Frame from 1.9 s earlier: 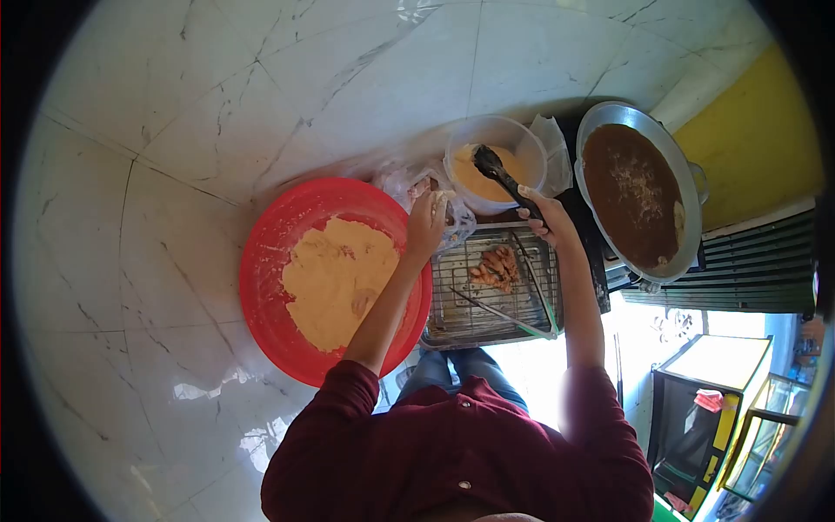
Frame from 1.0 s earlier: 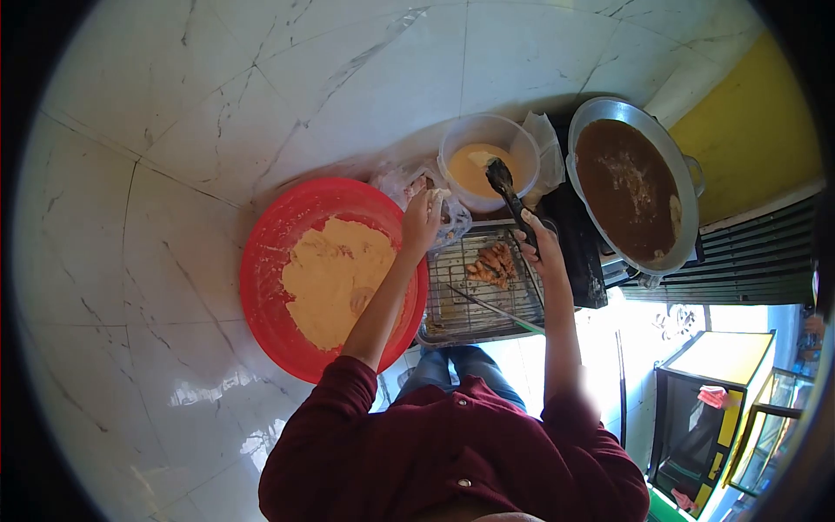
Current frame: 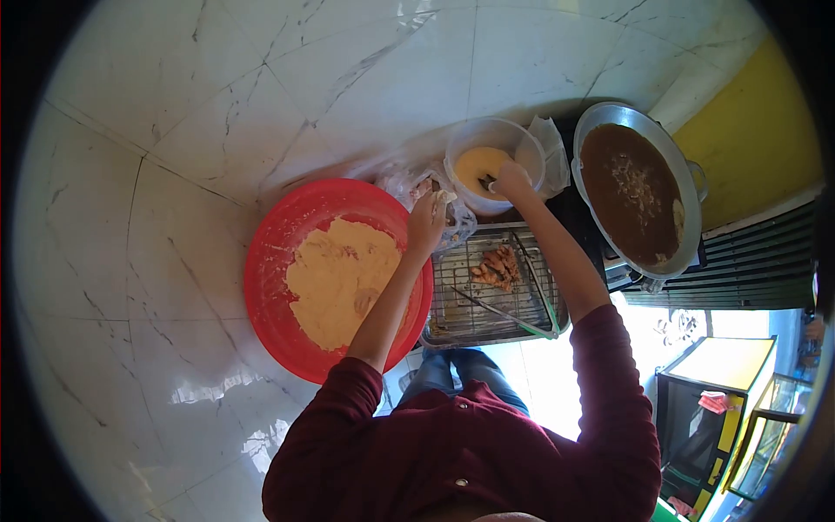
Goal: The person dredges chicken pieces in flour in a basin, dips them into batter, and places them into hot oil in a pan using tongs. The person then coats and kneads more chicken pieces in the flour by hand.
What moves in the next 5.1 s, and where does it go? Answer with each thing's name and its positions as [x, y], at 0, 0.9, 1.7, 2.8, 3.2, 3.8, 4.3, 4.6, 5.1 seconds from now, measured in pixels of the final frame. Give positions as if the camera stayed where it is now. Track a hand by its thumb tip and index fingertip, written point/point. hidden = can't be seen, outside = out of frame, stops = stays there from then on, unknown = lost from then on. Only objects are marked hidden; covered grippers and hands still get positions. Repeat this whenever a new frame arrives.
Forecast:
black plastic tongs: [491, 184] [484, 182] [522, 194] [501, 224] [398, 286] [352, 323] [400, 269] [504, 184] [505, 178]
battered raw chicken piece: hidden hidden [482, 144] [452, 176] [351, 272] [342, 301] [336, 320] stops
left hand: [441, 199]/[443, 197] [442, 199]/[441, 194] [443, 198]/[442, 194] [414, 243]/[413, 235] [350, 348]/[344, 352] [324, 360]/[320, 354] [355, 331]/[351, 326] [441, 278]/[417, 259] [458, 219]/[441, 190]
right hand: [494, 185]/[501, 178] [489, 180]/[505, 183] [534, 202]/[527, 210] [527, 238]/[516, 242] [415, 288]/[419, 298] [360, 336]/[370, 321] [413, 286]/[427, 284] [506, 203]/[525, 206] [503, 194]/[521, 176]

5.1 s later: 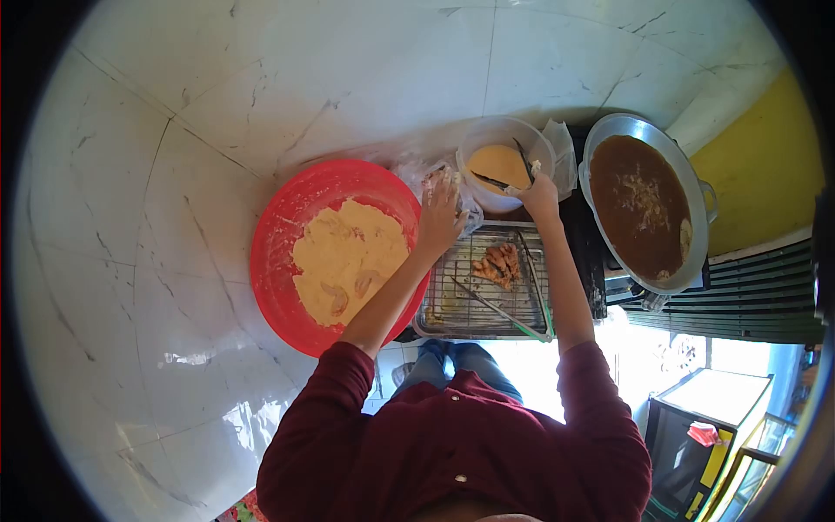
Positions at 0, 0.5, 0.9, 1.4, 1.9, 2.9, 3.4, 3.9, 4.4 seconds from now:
left hand: [462, 209]/[449, 179] [471, 200]/[467, 174] [416, 258]/[409, 259] [322, 313]/[313, 305] [324, 294]/[324, 288] [339, 311]/[330, 304] [316, 291]/[314, 288] [357, 314]/[346, 309] [344, 306]/[340, 296]
right hand: [510, 191]/[529, 176] [524, 172]/[535, 171] [441, 246]/[449, 242] [385, 287]/[388, 275] [385, 271]/[386, 265] [375, 283]/[372, 276] [375, 238]/[377, 234] [382, 299]/[388, 286] [382, 263]/[378, 251]

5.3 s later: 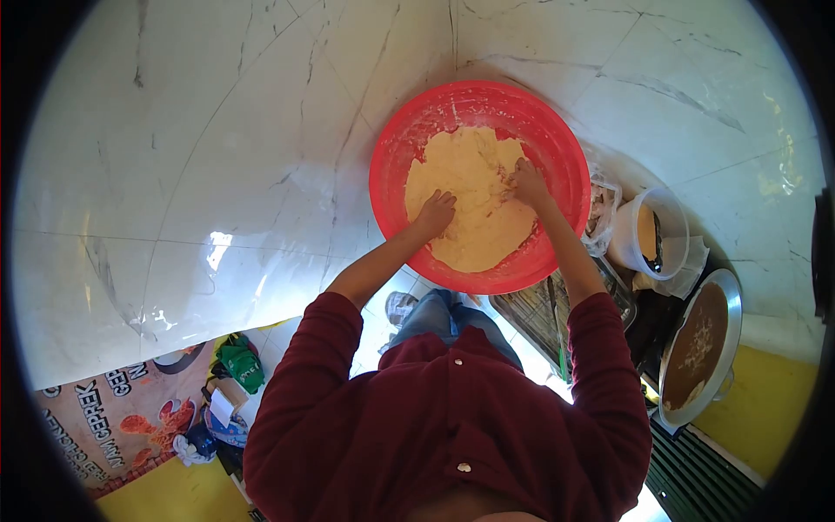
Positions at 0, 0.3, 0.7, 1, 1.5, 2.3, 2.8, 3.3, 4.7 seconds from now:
left hand: [442, 224]/[445, 213] [439, 245]/[440, 223] [422, 175]/[420, 164] [432, 191]/[434, 185] [452, 238]/[452, 226] [434, 233]/[432, 211] [434, 225]/[435, 209] [451, 255]/[439, 230] [430, 201]/[421, 185]
right hand: [508, 194]/[512, 181] [505, 191]/[511, 182] [488, 201]/[487, 193] [481, 227]/[481, 215] [504, 229]/[505, 216] [507, 221]/[517, 207] [490, 234]/[502, 214] [476, 247]/[488, 233] [526, 188]/[528, 185]

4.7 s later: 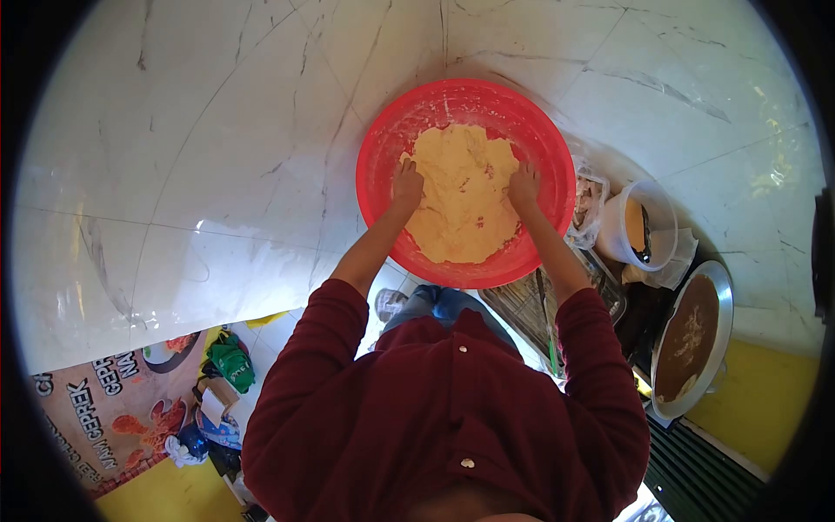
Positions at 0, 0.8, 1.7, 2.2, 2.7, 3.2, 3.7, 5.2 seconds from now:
left hand: [420, 195]/[412, 179] [459, 212]/[446, 195] [470, 221]/[457, 203] [419, 206]/[413, 192] [433, 211]/[424, 202] [440, 206]/[432, 199] [435, 209]/[428, 197] [449, 241]/[446, 223]
right hand: [515, 183]/[517, 179] [482, 204]/[491, 192] [519, 182]/[521, 179] [497, 210]/[503, 197] [476, 217]/[482, 212] [462, 218]/[478, 204] [495, 207]/[506, 197] [500, 236]/[513, 230]

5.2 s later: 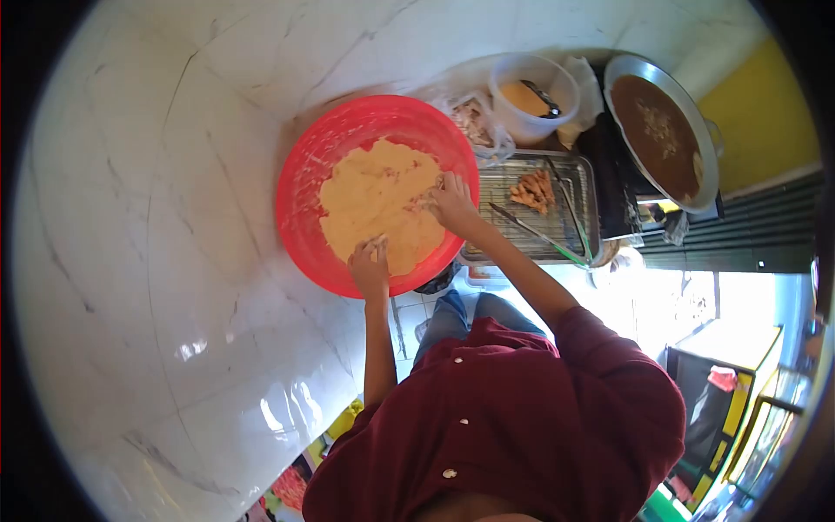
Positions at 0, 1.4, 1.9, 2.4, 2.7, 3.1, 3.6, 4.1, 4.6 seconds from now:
metal tongs with green handles: [558, 231] [547, 223] [556, 232] [599, 215] [703, 181] [695, 159] [675, 146] [683, 148] [700, 169]
large fried chicken piece: hidden hidden hidden hidden hidden hidden hidden [691, 132] [708, 156]
left hand: [396, 249]/[383, 239] [567, 243]/[557, 237] [589, 234]/[598, 237] [642, 229]/[636, 226] [650, 215]/[638, 199] [649, 211]/[635, 199] [645, 209]/[630, 199] [642, 209]/[622, 202] [644, 210]/[621, 201]
right hand: [426, 210]/[432, 197] [573, 256]/[588, 228] [591, 264]/[607, 230] [655, 268]/[647, 254] [737, 231]/[740, 215] [729, 193]/[733, 177] [709, 169]/[714, 158] [720, 174]/[722, 166] [736, 200]/[736, 187]

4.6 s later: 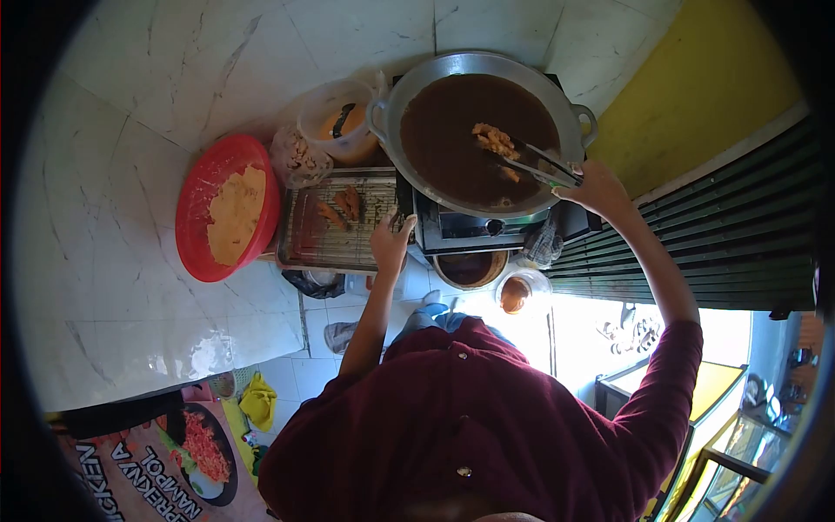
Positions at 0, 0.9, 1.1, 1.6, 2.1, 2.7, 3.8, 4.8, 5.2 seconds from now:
metal tongs with green handles: [541, 166] [561, 157] [557, 144] [528, 140] [558, 125] [584, 136] [583, 182] [590, 195] [591, 191]
right hand: [559, 194]/[571, 178] [571, 170]/[586, 176] [568, 160]/[584, 160] [530, 145]/[550, 142] [564, 132]/[575, 138] [595, 142]/[609, 154] [597, 195]/[606, 182] [613, 212]/[609, 221] [623, 205]/[614, 214]

